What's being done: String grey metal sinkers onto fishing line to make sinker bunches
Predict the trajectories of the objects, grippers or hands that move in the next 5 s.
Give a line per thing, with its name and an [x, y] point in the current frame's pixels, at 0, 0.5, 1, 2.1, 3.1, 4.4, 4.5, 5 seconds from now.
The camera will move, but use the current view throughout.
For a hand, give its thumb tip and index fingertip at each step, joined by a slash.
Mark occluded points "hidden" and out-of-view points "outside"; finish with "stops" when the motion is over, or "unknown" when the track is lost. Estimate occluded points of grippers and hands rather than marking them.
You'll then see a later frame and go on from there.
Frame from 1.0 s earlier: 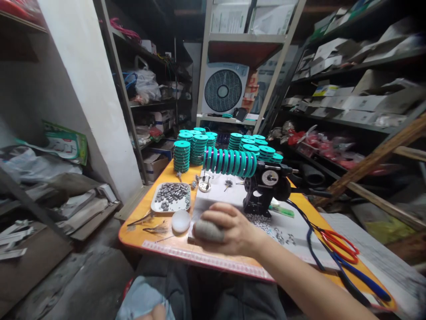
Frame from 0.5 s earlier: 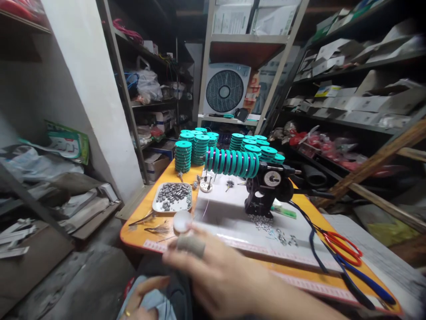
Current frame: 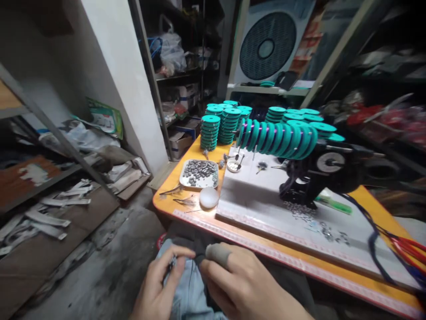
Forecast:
bunch of grey stopper beads: [172, 262] [188, 198] hidden [185, 246] [184, 250] [188, 253] [187, 254] [186, 262]
bunch of dark beads on wires: [172, 191] [172, 191] [169, 188] [199, 251] [193, 257] [195, 262] [193, 261] [182, 218]
left hand: [183, 256]/[189, 261] [190, 199]/[190, 196] [173, 191]/[173, 194] [212, 249]/[207, 252] [205, 252]/[204, 256] [209, 259]/[207, 261] [210, 259]/[207, 262] [206, 267]/[207, 272]
right hand: [209, 270]/[204, 280] [220, 256]/[213, 261] [223, 252]/[217, 255] [220, 256]/[218, 264] [221, 257]/[218, 264] [218, 262]/[213, 260] [218, 263]/[213, 261] [215, 278]/[221, 297]

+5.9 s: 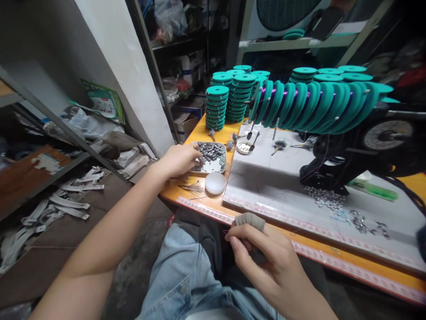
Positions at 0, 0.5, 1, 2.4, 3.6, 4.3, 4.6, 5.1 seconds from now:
bunch of grey stopper beads: [185, 204] [183, 181] [186, 229] [184, 236] [186, 261] [185, 229] [185, 219] [199, 254]
bunch of small sleeves on wires: [192, 188] [192, 188] [192, 188] [192, 188] [192, 188] [195, 188] [201, 212] [210, 234]
grey metal sinker: hidden [207, 190] [213, 243] [215, 245] hidden hidden hidden hidden
left hand: [199, 162]/[202, 165] [209, 187]/[207, 185] [212, 242]/[211, 238] [216, 246]/[212, 243] [215, 257]/[212, 272] [193, 188]/[196, 187] [198, 213]/[201, 214] [223, 249]/[226, 255]
right hand: [235, 237]/[227, 246] [238, 242]/[230, 252] [232, 262]/[235, 282] [231, 252]/[220, 239] [234, 263]/[216, 234] [236, 260]/[232, 268] [235, 249]/[231, 255] [230, 243]/[224, 241]

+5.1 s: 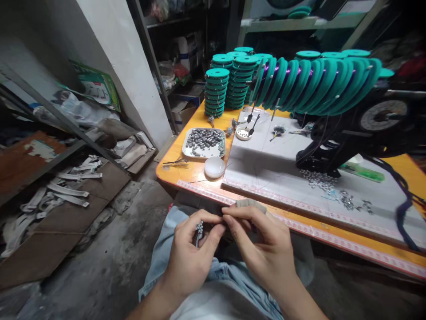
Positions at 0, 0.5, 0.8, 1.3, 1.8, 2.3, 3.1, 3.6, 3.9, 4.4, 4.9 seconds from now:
bunch of grey stopper beads: [199, 228] [191, 229] [195, 233] [192, 230] [195, 227] [195, 226] [183, 168] [195, 196] [209, 209] [214, 214] [207, 208]
bunch of small sleeves on wires: [210, 210] [220, 234] [221, 237] [221, 233] [220, 229] [203, 203] [184, 174] [182, 170] stops
left hand: [221, 223]/[224, 228] [214, 224]/[220, 225] [212, 227]/[220, 226] [212, 225]/[219, 228] [215, 225]/[219, 232] [218, 229]/[222, 233] [182, 172]/[183, 156] [200, 195]/[208, 210] [207, 216]/[221, 218] [211, 222]/[223, 219] [210, 213]/[214, 222]
right hand: [228, 217]/[223, 215] [225, 222]/[221, 228] [230, 224]/[221, 227] [232, 226]/[224, 231] [228, 225]/[218, 226] [227, 238]/[219, 211] [239, 216]/[234, 223] [219, 206]/[211, 207] [219, 212]/[210, 210] [223, 215]/[214, 213] [223, 217]/[216, 220]

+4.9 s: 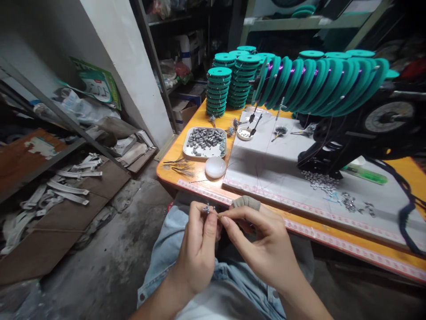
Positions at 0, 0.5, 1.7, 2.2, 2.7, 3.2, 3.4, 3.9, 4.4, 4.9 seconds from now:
bunch of grey stopper beads: [208, 209] [199, 230] [196, 219] [204, 231] [205, 235] [207, 235] [207, 236] [189, 217] [183, 210] [202, 215]
thin fishing line: [218, 216] [214, 224] [216, 220] [219, 226] [220, 228] [221, 230] [221, 230] [213, 234] [224, 223] [225, 223]
left hand: [210, 214]/[214, 223] [203, 229]/[206, 228] [201, 219]/[203, 228] [207, 230]/[212, 234] [208, 234]/[213, 237] [209, 236]/[215, 237] [211, 237]/[216, 240] [196, 221]/[202, 230] [202, 211]/[200, 224] [221, 221]/[222, 233]
right hand: [224, 218]/[217, 221] [226, 225]/[218, 226] [224, 219]/[222, 234] [226, 225]/[215, 224] [228, 224]/[219, 225] [232, 223]/[224, 224] [228, 228]/[219, 228] [222, 237]/[220, 241] [237, 221]/[229, 222] [238, 223]/[225, 221]

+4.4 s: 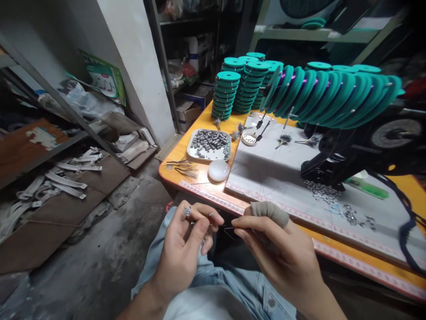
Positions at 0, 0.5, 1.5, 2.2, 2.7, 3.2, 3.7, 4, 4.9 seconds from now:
bunch of grey stopper beads: [187, 212] [206, 218] hidden hidden [231, 186] [212, 205] [195, 218] [196, 213] [212, 212]
thin fishing line: [229, 228] [229, 228] hidden hidden hidden hidden hidden hidden [225, 209]
left hand: [207, 214]/[204, 227] [225, 226]/[226, 238] unknown
right hand: [242, 227]/[234, 227] [242, 229]/[230, 227] [270, 157]/[260, 163] [300, 109]/[295, 130] [272, 225]/[265, 245] [304, 261]/[293, 254] [230, 225]/[219, 220] [237, 177]/[232, 180] [239, 207]/[232, 207]

